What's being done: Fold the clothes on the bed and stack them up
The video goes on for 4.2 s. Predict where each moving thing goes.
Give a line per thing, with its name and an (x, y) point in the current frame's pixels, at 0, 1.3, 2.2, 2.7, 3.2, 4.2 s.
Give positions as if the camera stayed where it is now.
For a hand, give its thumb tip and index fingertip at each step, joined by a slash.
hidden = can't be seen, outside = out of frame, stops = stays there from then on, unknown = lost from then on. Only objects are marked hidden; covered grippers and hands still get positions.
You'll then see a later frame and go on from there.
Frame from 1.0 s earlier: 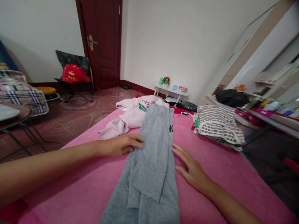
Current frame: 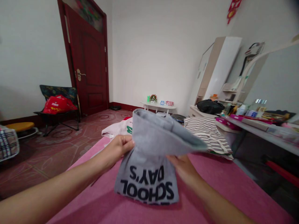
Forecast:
gray shirt with black lettering: (152, 156) (152, 158) (147, 153) (208, 178) (183, 179) (185, 178)
left hand: (138, 143)/(136, 152) (153, 151)/(153, 144) (145, 144)/(147, 146) (158, 186)/(167, 175) (149, 145)/(148, 143) (157, 147)/(161, 139)
right hand: (165, 154)/(159, 158) (156, 153)/(155, 147) (151, 171)/(146, 164) unknown

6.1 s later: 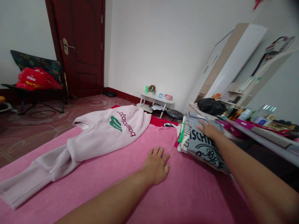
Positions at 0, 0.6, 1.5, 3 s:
pale pink sweatshirt with green logo: (100, 134) (100, 134) (104, 133) (128, 159)
left hand: (172, 165)/(171, 155) (165, 164)/(166, 158) (114, 148)/(107, 132) (103, 154)/(116, 142)

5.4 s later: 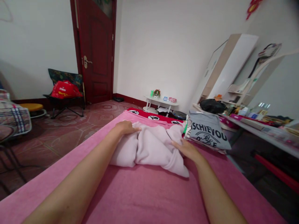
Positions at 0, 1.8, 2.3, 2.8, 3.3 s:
pale pink sweatshirt with green logo: (150, 147) (142, 141) (137, 141) (137, 141) (150, 154)
left hand: (139, 130)/(133, 127) (161, 142)/(160, 137) stops

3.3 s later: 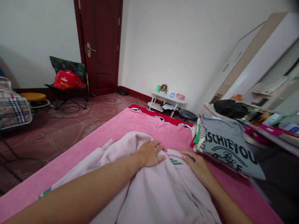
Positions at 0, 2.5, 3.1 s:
pale pink sweatshirt with green logo: (149, 184) (160, 207) (149, 202)
left hand: (167, 158)/(165, 149) (140, 162)/(144, 159) (109, 187)/(115, 143)
right hand: (183, 155)/(179, 153) outside (199, 192)/(196, 190)

